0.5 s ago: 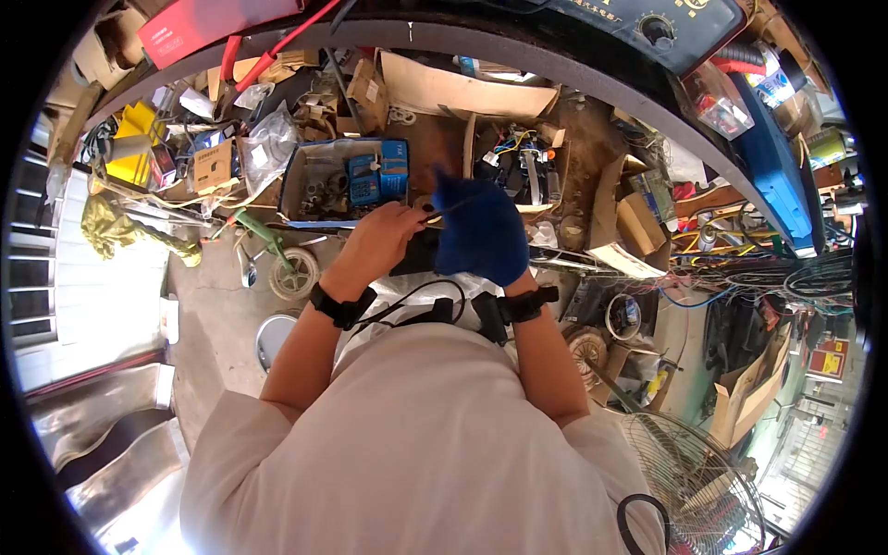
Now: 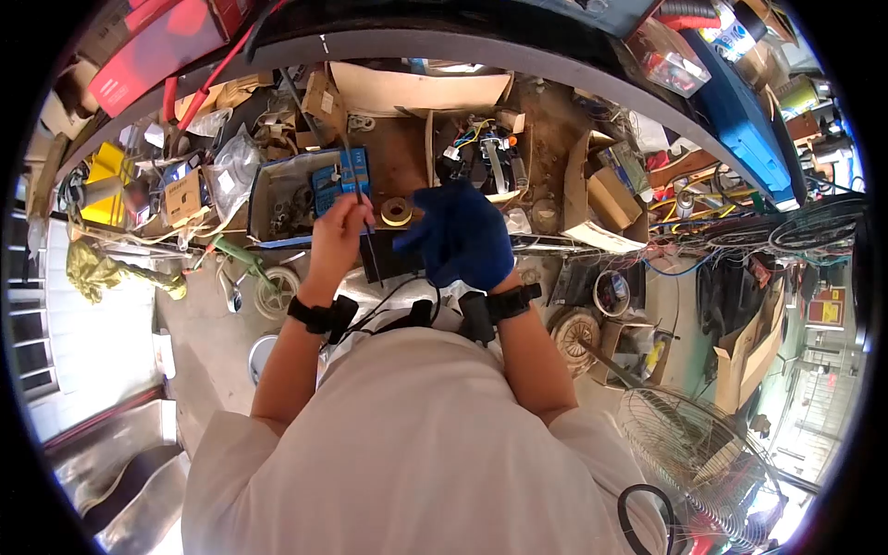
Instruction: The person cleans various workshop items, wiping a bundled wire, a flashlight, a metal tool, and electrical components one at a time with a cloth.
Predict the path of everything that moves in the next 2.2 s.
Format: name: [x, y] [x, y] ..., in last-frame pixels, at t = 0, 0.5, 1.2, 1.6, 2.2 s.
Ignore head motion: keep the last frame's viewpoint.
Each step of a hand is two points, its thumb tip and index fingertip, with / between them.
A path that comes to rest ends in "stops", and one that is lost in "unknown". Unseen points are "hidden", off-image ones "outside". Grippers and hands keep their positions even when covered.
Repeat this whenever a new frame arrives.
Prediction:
blue cloth: [461, 233] [484, 270] [453, 197] [476, 205] [502, 224]
thin hooked metal rod: [361, 203] [421, 150] hidden hidden hidden
left hand: [368, 212]/[371, 210] [426, 156]/[430, 155] [397, 256]/[394, 249] [395, 256]/[392, 248] [447, 215]/[443, 192]
right hand: [425, 239]/[418, 212] [461, 270]/[460, 255] [442, 196]/[444, 191] [456, 208]/[451, 200] [492, 226]/[488, 205]

